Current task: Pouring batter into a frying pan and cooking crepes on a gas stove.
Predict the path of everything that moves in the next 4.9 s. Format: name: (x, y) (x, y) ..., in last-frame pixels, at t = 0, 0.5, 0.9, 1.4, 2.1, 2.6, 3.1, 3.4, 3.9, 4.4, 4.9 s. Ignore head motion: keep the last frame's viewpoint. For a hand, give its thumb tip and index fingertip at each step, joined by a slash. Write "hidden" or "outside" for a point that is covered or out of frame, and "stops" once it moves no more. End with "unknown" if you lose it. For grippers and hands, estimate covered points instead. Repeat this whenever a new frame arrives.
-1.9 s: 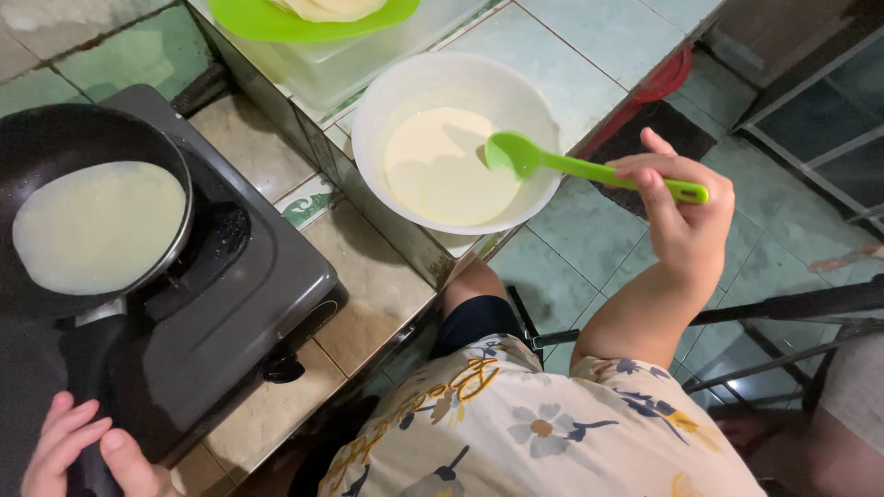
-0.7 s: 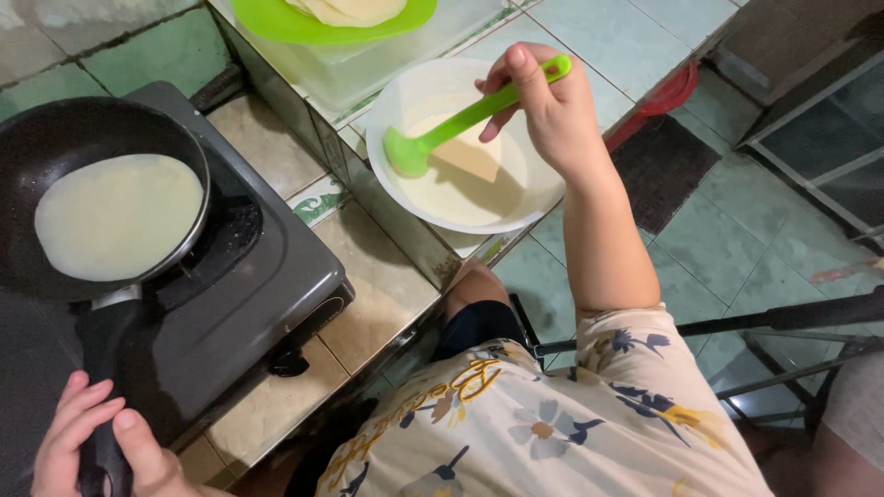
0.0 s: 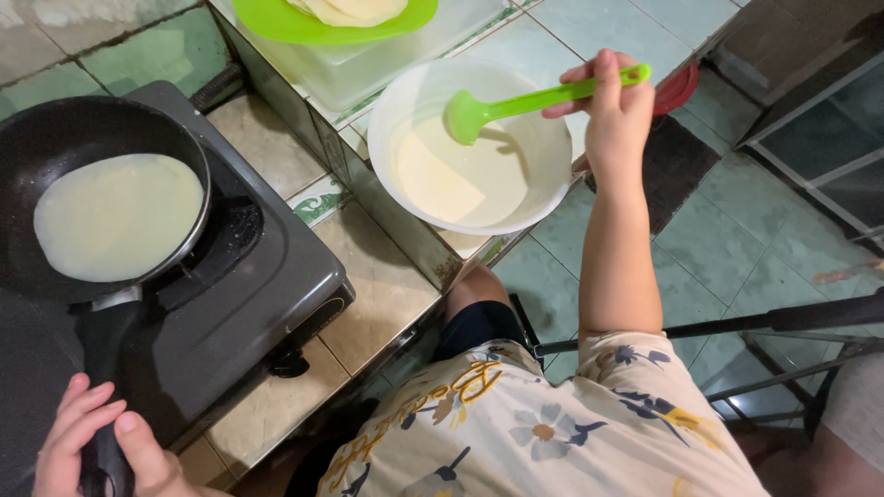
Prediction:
green plastic ladle: (539, 101) (583, 133) (557, 161) (533, 183) (465, 144) (431, 174) (488, 228) (517, 223) (494, 159) (508, 202) (529, 202)
right hand: (611, 50)/(581, 74) (643, 113)/(640, 118) (598, 162)/(590, 157) (551, 218)/(550, 202) (455, 213)/(447, 186) (450, 241)/(435, 224) (562, 273)/(531, 272) (596, 258)/(564, 262) (533, 194)/(512, 183) (560, 223)/(551, 225) (575, 221)/(566, 225)

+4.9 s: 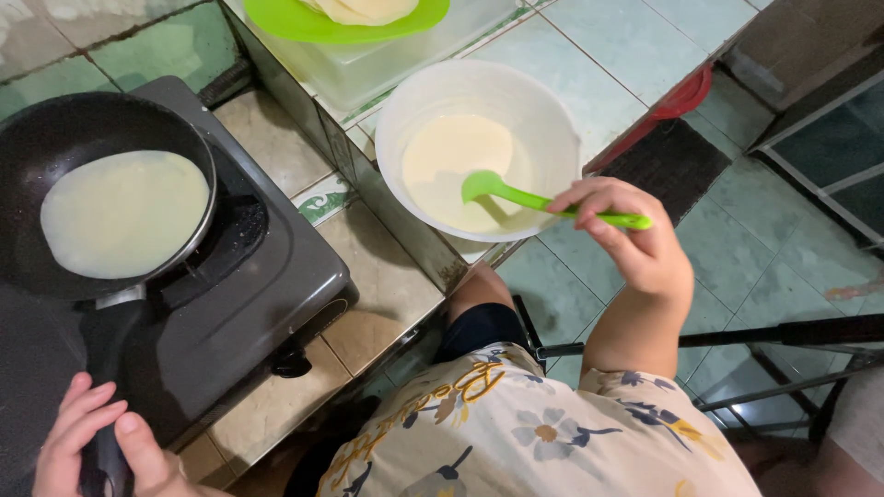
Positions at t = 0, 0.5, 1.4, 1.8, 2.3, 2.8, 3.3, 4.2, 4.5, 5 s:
green plastic ladle: (541, 203) (513, 161) (525, 205) (513, 162) (499, 196) (554, 220) (501, 188) (510, 219) (485, 191) (518, 206)
black frying pan: (105, 210) (104, 211) (104, 206) (105, 209) (103, 210) (101, 209) (87, 208) (63, 238) stops
left hand: (127, 426)/(125, 422) (129, 423)/(125, 420) (132, 419)/(127, 420) (131, 422)/(128, 416) (130, 422)/(124, 416) (130, 420)/(126, 421) (123, 400)/(112, 394) (113, 401)/(111, 402) stops
right hand: (588, 223)/(579, 227) (544, 188)/(541, 187) (563, 222)/(557, 221) (534, 186)/(531, 180) (537, 224)/(532, 225) (607, 241)/(602, 233) (532, 212)/(529, 207) (553, 228)/(558, 232) (519, 205)/(522, 209) (551, 218)/(561, 225)

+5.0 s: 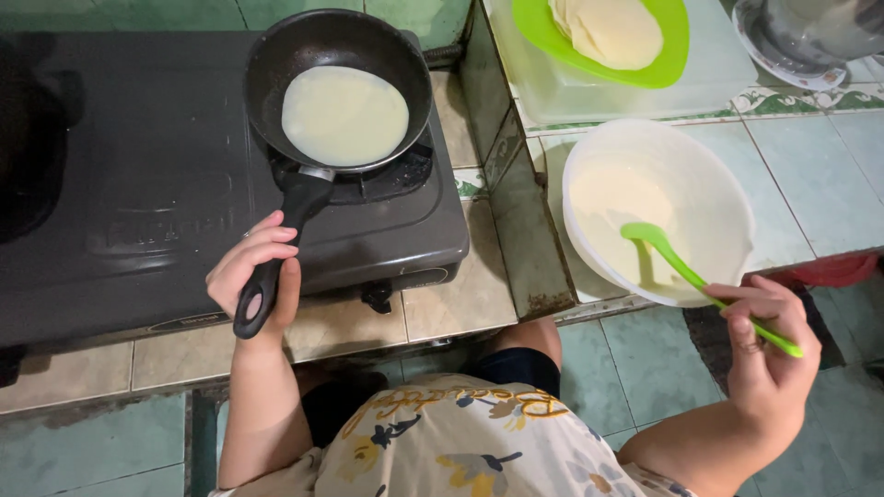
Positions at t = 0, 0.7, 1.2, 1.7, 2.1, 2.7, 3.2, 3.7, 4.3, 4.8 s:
green plastic ladle: (698, 282) (687, 261) (688, 266) (686, 263) (686, 262) (680, 258) (680, 258) (678, 260) (653, 258) (676, 247)
black frying pan: (334, 109) (335, 111) (337, 112) (316, 105) stops
left hand: (290, 249)/(286, 250) (291, 244)/(286, 243) (291, 233)/(286, 227) (195, 210)/(155, 202) (188, 216)/(162, 207) (188, 223)/(165, 215) (190, 225)/(167, 217) stops
right hand: (731, 309)/(732, 320) (714, 286)/(715, 290) (715, 295)/(715, 301) (714, 292)/(714, 299) (713, 288)/(714, 301) (707, 286)/(707, 292) (707, 288)/(706, 291) (705, 289)/(706, 292) (680, 291)/(680, 294) (698, 276)/(698, 279)

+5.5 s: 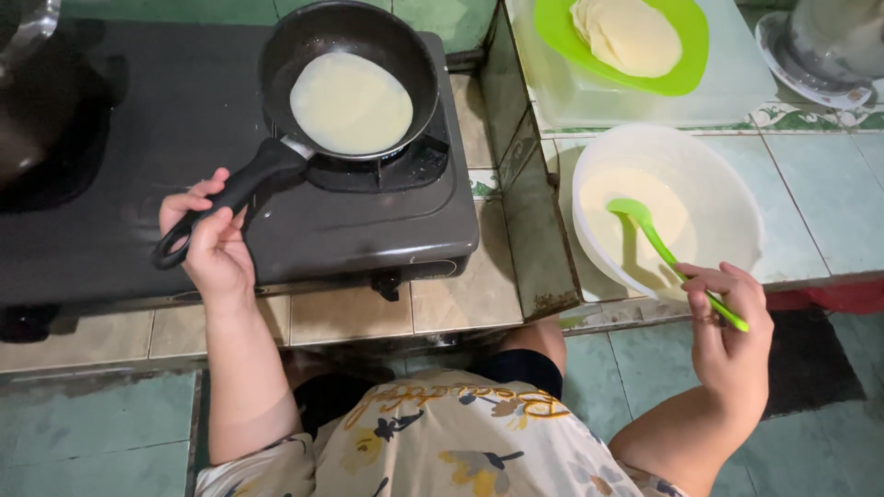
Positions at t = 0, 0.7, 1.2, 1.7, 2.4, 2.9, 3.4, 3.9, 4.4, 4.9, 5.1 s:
green plastic ladle: (668, 257) (677, 255) (702, 271) (687, 280) stops
left hand: (222, 213)/(201, 204) (230, 220)/(208, 209) (231, 238)/(207, 231) stops
right hand: (691, 285)/(691, 287) (701, 281)/(693, 275) (735, 296)/(722, 300) (729, 308)/(709, 310) (726, 307)/(709, 307) (723, 304)/(706, 308) stops

